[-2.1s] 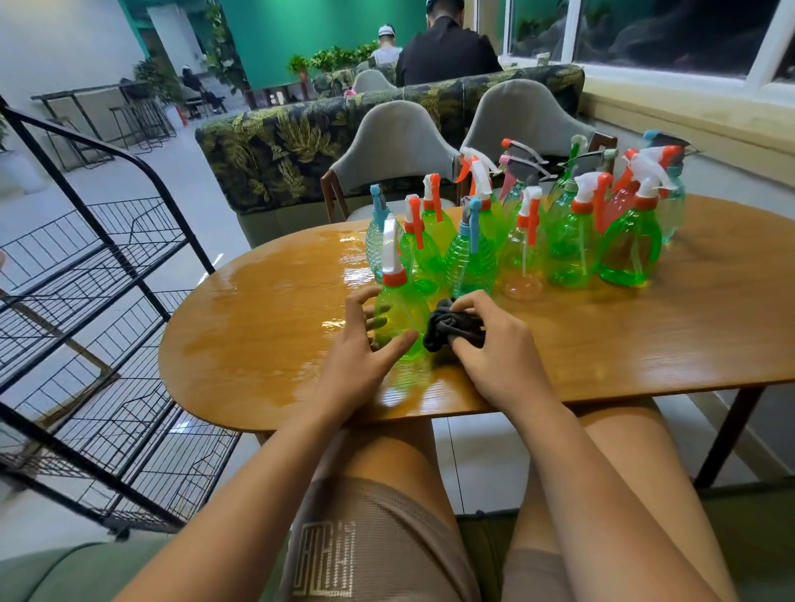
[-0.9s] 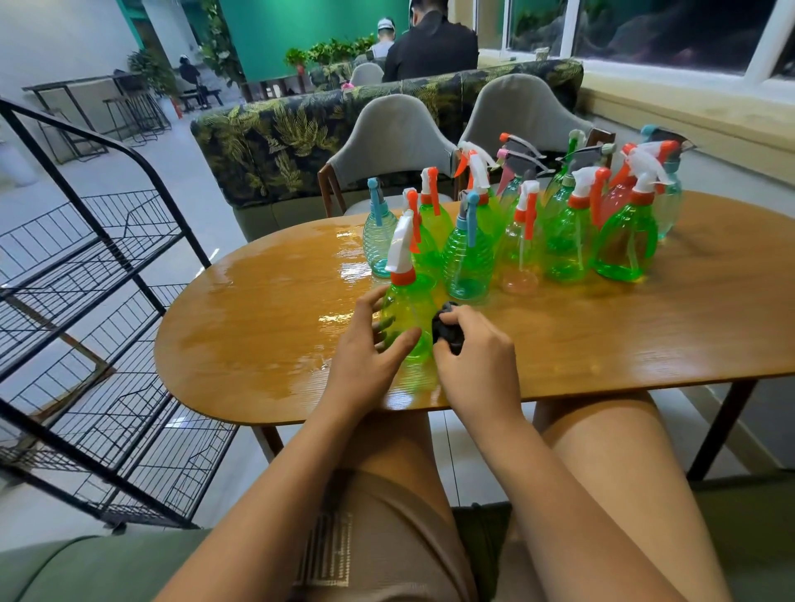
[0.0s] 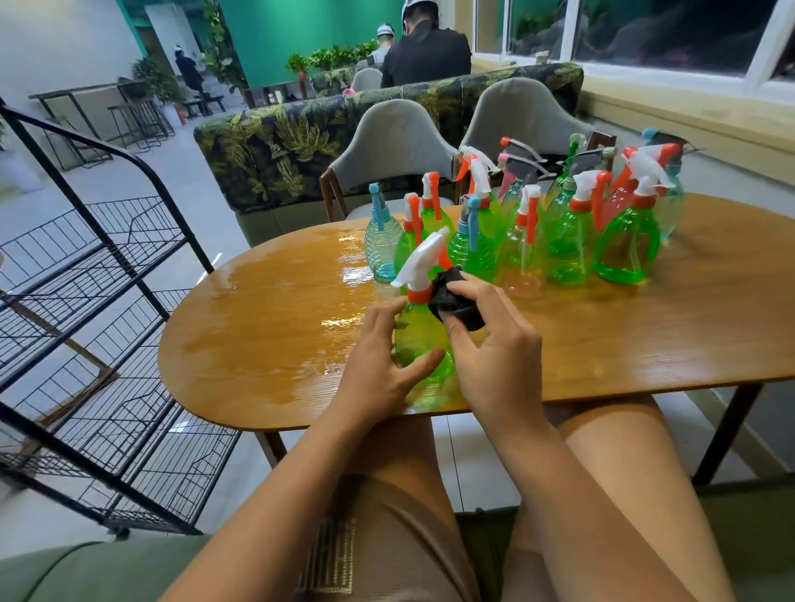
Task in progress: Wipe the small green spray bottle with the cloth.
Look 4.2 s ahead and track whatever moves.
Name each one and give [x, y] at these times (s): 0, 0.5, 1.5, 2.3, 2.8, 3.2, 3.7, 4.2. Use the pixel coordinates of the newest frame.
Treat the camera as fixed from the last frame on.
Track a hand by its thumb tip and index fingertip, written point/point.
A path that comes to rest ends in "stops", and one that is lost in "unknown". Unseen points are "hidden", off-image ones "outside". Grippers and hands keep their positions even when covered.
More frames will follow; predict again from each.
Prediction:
green spray bottle with white and orange trigger: [420, 323] [408, 316] [418, 320] [421, 320] [403, 320] [416, 324] [416, 322] [400, 321]
black cloth: [455, 299] [453, 330] [458, 303] [461, 302] [452, 342] [463, 309] [458, 318] [445, 345]
left hand: [438, 349]/[411, 298] [423, 339]/[394, 290] [433, 347]/[406, 293] [433, 350]/[410, 293] [423, 332]/[388, 302] [430, 340]/[406, 300] [428, 342]/[402, 299] [423, 333]/[390, 298]
right hand: [448, 316]/[456, 288] [451, 347]/[448, 328] [438, 309]/[470, 281] [445, 308]/[475, 286] [446, 358]/[445, 338] [438, 318]/[454, 292] [444, 331]/[448, 311] [437, 360]/[441, 347]

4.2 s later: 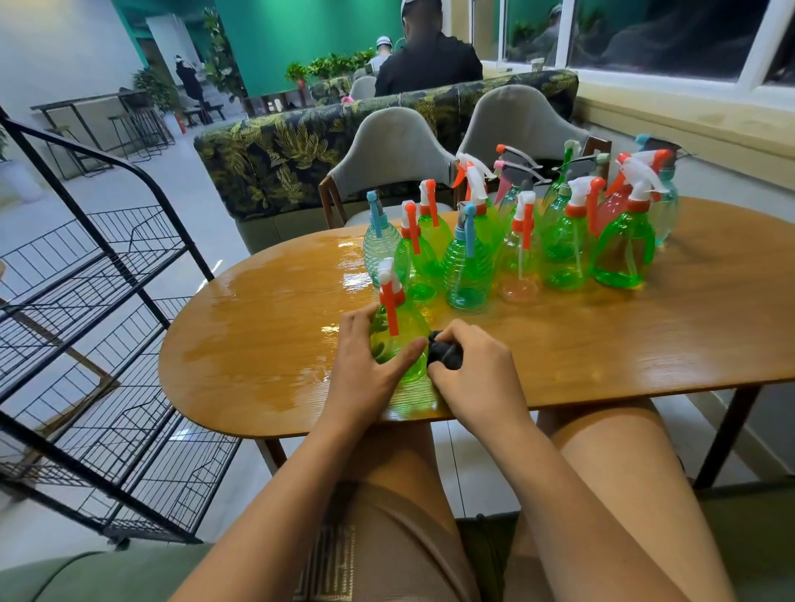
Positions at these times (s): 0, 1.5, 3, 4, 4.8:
black cloth: [443, 351] [445, 328] [440, 316] [443, 340] [446, 340]
left hand: [421, 339]/[388, 305] [429, 347]/[395, 302] [433, 355]/[409, 307] [428, 347]/[387, 307] [428, 349]/[396, 296]
right hand: [436, 366]/[439, 353] [437, 342]/[438, 315] [433, 335]/[434, 300] [436, 353]/[435, 335] [440, 353]/[439, 338]

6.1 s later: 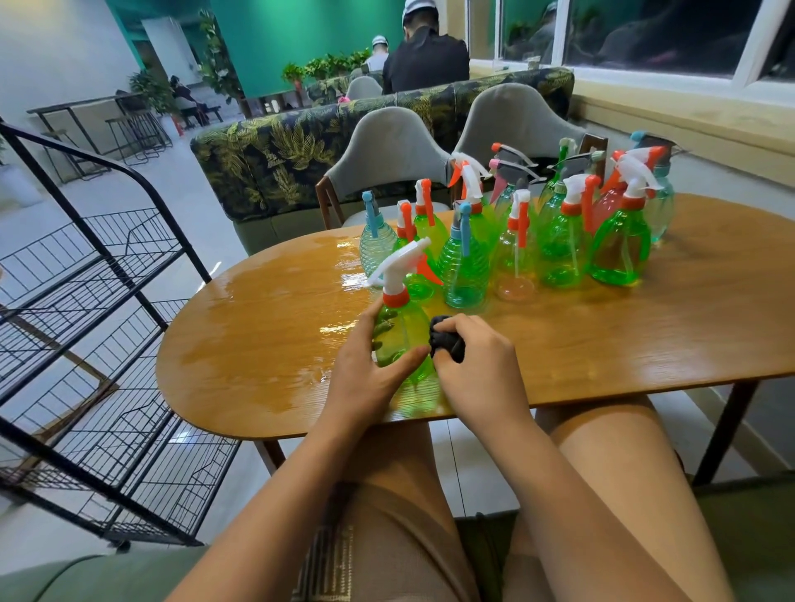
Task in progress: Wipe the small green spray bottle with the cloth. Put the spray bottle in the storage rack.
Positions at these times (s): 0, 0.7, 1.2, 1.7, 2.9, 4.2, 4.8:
green spray bottle with white and orange trigger: [401, 326] [399, 328] [406, 325] [401, 322] [366, 271] [385, 228] [389, 209]
black cloth: [446, 338] [444, 325] [443, 322] [446, 350] [453, 336] [595, 267] [609, 249]
left hand: [426, 347]/[392, 297] [421, 347]/[390, 307] [420, 353]/[396, 306] [428, 350]/[386, 303] [391, 311]/[342, 274] [401, 271]/[364, 245] [396, 259]/[364, 236]
right hand: [440, 350]/[436, 332] [427, 337]/[439, 308] [423, 330]/[457, 292] [436, 365]/[441, 339] [458, 336]/[460, 313] [603, 269]/[606, 257] [604, 252]/[617, 226]

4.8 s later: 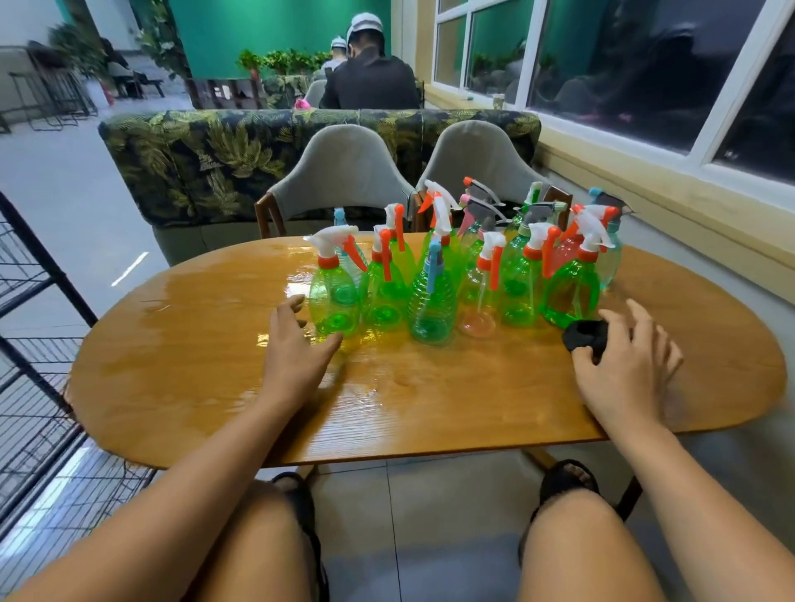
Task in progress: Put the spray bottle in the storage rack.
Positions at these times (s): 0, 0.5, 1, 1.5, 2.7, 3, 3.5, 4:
green spray bottle with white and orange trigger: [333, 292] [333, 292] [335, 273] [266, 303] outside outside outside outside
green spray bottle with white and orange trigger: [384, 287] [384, 287] [383, 268] [336, 293] [42, 292] [1, 308] [25, 346] [37, 352]
left hand: [342, 333]/[303, 297] [345, 250]/[340, 266] [357, 253]/[364, 263] [285, 249]/[294, 266] [11, 315]/[17, 314] [1, 362]/[7, 364] [21, 373]/[25, 374] [17, 368]/[20, 362]
right hand: [589, 352]/[604, 322] [416, 279]/[418, 275] [374, 259]/[376, 261] [308, 258]/[315, 272] outside/[30, 309] outside outside [25, 372]/[40, 371]

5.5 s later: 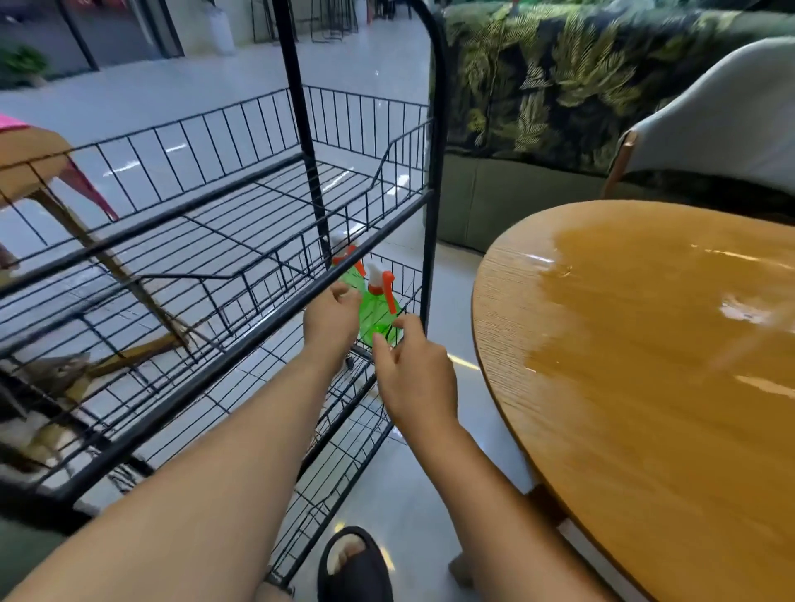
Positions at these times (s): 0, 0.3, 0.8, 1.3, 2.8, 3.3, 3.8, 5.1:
light blue ribbed spray bottle: outside outside outside outside outside [572, 323] [353, 320] [322, 289]
teal ribbed spray bottle: outside outside outside outside outside [728, 416] [457, 342] [344, 338]
left hand: [356, 285]/[355, 289] [411, 309]/[404, 300] [781, 335]/[770, 322] outside outside [632, 233]/[596, 290] [396, 348]/[399, 343] [324, 295]/[330, 311]
right hand: [376, 332]/[391, 327] [383, 376]/[395, 343] outside unknown

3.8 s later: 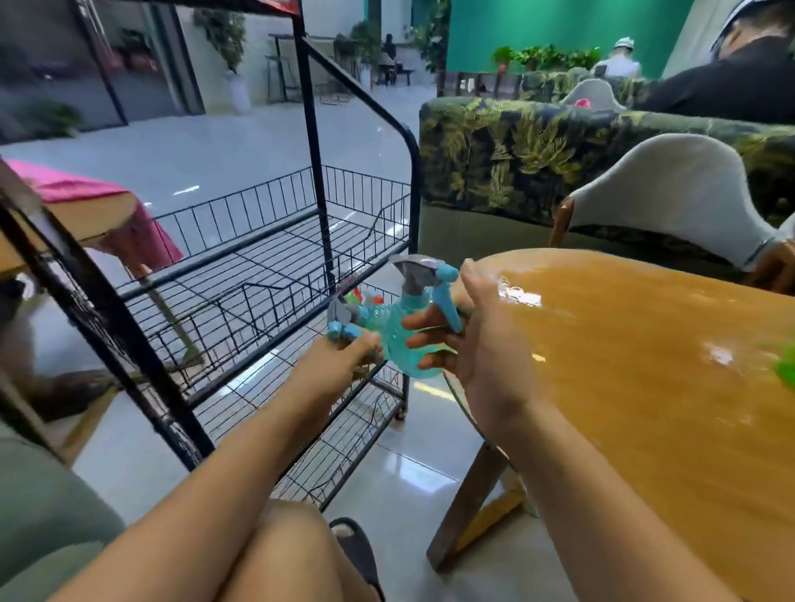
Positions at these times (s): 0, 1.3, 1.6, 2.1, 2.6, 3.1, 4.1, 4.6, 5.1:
light blue ribbed spray bottle: [352, 325] [328, 311] [327, 310] [330, 322] stops
teal ribbed spray bottle: [412, 329] [344, 345] [339, 351] [344, 346] stops
green spray bottle with white and orange trigger: [786, 366] [786, 366] [786, 366] [786, 366] [786, 366] [786, 366] outside outside [581, 319]
clear pink spray bottle: outside outside outside outside outside outside outside outside [773, 400]
left hand: [378, 335]/[380, 335] [330, 314]/[334, 326] [331, 315]/[345, 324] [332, 335]/[331, 337] [473, 324]/[478, 330] [789, 339]/[777, 343] outside outside [634, 245]/[641, 285]
right hand: [469, 271]/[417, 307] [367, 311]/[342, 326] [356, 316]/[340, 336] [369, 340]/[365, 362] [512, 319]/[506, 336] outside outside outside outside/[794, 325]

